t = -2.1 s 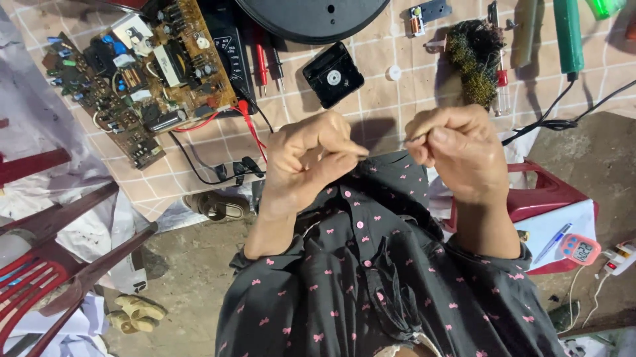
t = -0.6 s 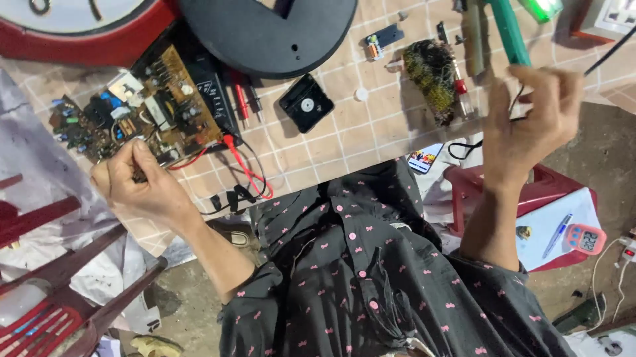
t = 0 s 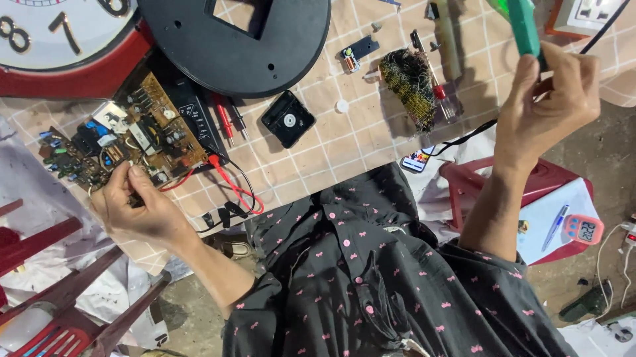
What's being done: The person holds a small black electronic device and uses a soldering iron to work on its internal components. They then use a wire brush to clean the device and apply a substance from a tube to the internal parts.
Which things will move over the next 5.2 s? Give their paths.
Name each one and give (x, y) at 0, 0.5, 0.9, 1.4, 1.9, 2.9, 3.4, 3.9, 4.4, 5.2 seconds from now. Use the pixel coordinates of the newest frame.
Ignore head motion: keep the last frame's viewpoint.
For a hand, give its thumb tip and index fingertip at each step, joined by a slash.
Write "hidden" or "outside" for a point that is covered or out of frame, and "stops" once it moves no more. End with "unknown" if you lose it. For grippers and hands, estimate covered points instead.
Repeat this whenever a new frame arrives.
black square clock movement case: (288, 119) (288, 119) (288, 119) (288, 119) (288, 119) (288, 119) (288, 119) (288, 119) (292, 123) (318, 156)
thin metal contact strip: hidden hidden hidden hidden hidden (309, 162) (313, 167) (329, 126) (340, 127) (315, 153)
left hand: (124, 167)/(124, 166) (121, 178)/(120, 173) (125, 180)/(124, 172) (136, 184)/(131, 175) (148, 182)/(144, 174) (288, 162)/(288, 153) (290, 176)/(294, 168) (311, 149)/(254, 121) (307, 147)/(261, 117) (319, 184)/(292, 139)
right hand: (529, 52)/(529, 46) (529, 34)/(534, 33) (526, 46)/(555, 27) outside unknown

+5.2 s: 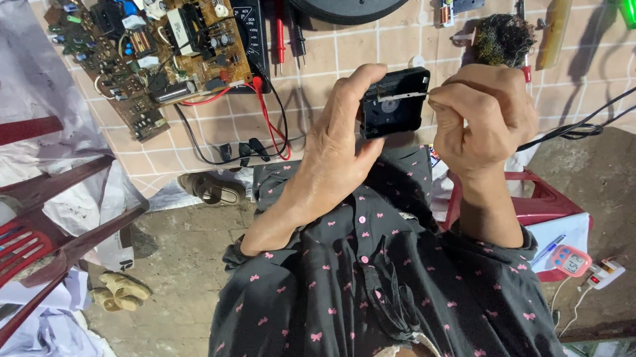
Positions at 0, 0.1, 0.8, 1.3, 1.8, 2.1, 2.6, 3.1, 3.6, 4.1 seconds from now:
black square clock movement case: (394, 103) (395, 104) (400, 116) (394, 119) (398, 122) (401, 123) (394, 107) (395, 105) (387, 106) (386, 105)
thin metal contact strip: (402, 96) (402, 94) (406, 98) (396, 105) (401, 106) (402, 113) hidden hidden hidden hidden
left hand: (375, 139)/(379, 72) (377, 140)/(379, 75) (403, 134)/(387, 89) (382, 110)/(377, 90) (385, 114)/(380, 93) (390, 119)/(387, 92) (390, 112)/(384, 79) (391, 103)/(385, 73) (373, 94)/(381, 83) (372, 90)/(381, 81)
right hand: (447, 89)/(435, 88) (444, 90)/(433, 86) (432, 88)/(429, 94) (440, 101)/(422, 107) (438, 119)/(440, 110) (424, 115)/(418, 105) (413, 93)/(416, 89) (414, 89)/(411, 90) (407, 87)/(403, 98) (420, 89)/(403, 92)

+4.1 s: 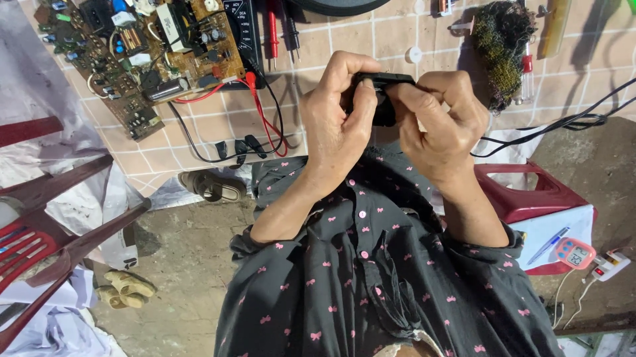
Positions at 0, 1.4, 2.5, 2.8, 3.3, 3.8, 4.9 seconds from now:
black square clock movement case: (383, 97) (402, 80) (378, 60) (384, 57) (413, 90) (423, 105) (421, 111)
green-handled soldering iron: hidden outside outside outside (627, 146) (609, 143) (627, 164)
left hand: (367, 82)/(376, 72) (375, 79)/(401, 33) (340, 59)/(378, 9) (338, 57)/(380, 5) (360, 87)/(418, 36) (371, 99)/(430, 54) (368, 104)/(431, 56)
right hand: (417, 80)/(400, 84) (419, 67)/(421, 58) outside outside outside outside outside

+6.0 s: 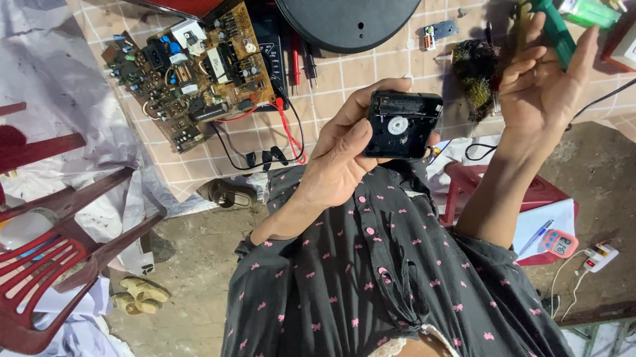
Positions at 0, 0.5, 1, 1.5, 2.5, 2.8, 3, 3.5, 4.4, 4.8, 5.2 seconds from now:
black square clock movement case: (401, 125) (416, 128) (426, 135) (420, 131) (407, 120) (404, 118) (407, 115) (406, 112) (404, 112) (405, 112) (407, 117)
green-handled soldering iron: (550, 18) (510, 30) stops
left hand: (368, 125)/(402, 88) (384, 126)/(415, 94) (399, 136)/(432, 103) (409, 141)/(427, 97) (405, 114)/(410, 78) (396, 111)/(407, 80) (397, 107)/(400, 75) (393, 100)/(389, 94) (375, 86)/(416, 69) (376, 91)/(414, 80) (384, 93)/(429, 90)
right hand: (589, 34)/(545, 17) (526, 83)/(512, 78) (455, 122)/(465, 106) (451, 123)/(462, 114) (432, 114)/(445, 109) (427, 120)/(442, 118) (429, 117)/(445, 114) (426, 113)/(444, 111) (429, 89)/(439, 83) (427, 110)/(441, 83) (420, 112)/(407, 105)

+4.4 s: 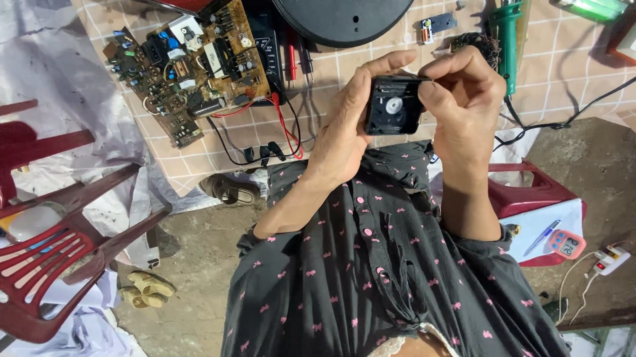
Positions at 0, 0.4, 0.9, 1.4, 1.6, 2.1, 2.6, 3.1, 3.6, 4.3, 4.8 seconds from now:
black square clock movement case: (395, 105) (394, 105) (395, 109) (384, 102) (387, 102) (383, 100) (386, 94) (384, 91) (388, 113) (394, 123) (398, 125)
green-handled soldering iron: (508, 19) (508, 19) (508, 19) (508, 19) (508, 19) (519, 15) (510, 68) (455, 91) (511, 106) (533, 139) (526, 142)
left hand: (362, 78)/(406, 61) (364, 83)/(404, 72) (370, 84)/(418, 82) (361, 81)/(396, 71) (360, 78)/(398, 69) (354, 77)/(391, 69) (356, 70)/(402, 57) (351, 66)/(396, 62) (358, 87)/(403, 85) (365, 89)/(413, 94) (370, 91)/(417, 97)
right hand: (421, 82)/(432, 76) (416, 102)/(432, 75) (408, 104)/(396, 98) (538, 54)/(540, 38) (558, 49)/(551, 62) (526, 37)/(541, 0) (533, 88)/(519, 68) (497, 129)/(486, 143) (494, 97)/(480, 84) (509, 132)/(493, 119) (500, 136)/(487, 123)

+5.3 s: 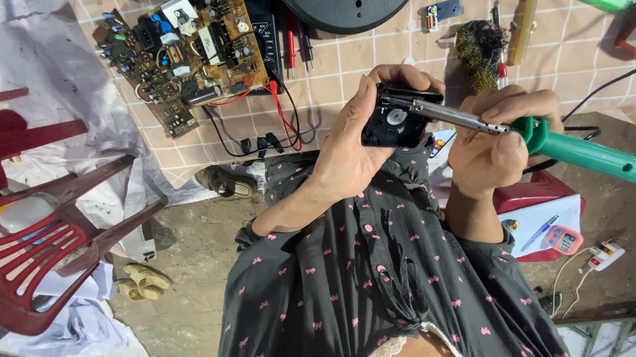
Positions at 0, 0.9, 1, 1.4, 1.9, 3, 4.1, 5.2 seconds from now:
black square clock movement case: (399, 117) (387, 93) (387, 91) (372, 81) (343, 71) (364, 85) (380, 95) (398, 113)
green-handled soldering iron: (535, 137) (629, 26) (624, 25) (622, 16) outside (570, 26) stops
long yellowish glue stick: (522, 30) (522, 30) (522, 30) (522, 30) (522, 30) (527, 20) (511, 99) (502, 127)
left hand: (371, 79)/(419, 88) (356, 65)/(401, 56) (355, 64)/(399, 55) (340, 55)/(382, 44) (307, 54)/(345, 33) (337, 70)/(368, 51) (348, 81)/(386, 59) (374, 90)/(419, 85)
right hand: (510, 129)/(495, 116) outside outside (632, 8)/(600, 21) outside/(578, 2) (533, 32)/(537, 19) (635, 129)/outside (484, 125)/(477, 113)

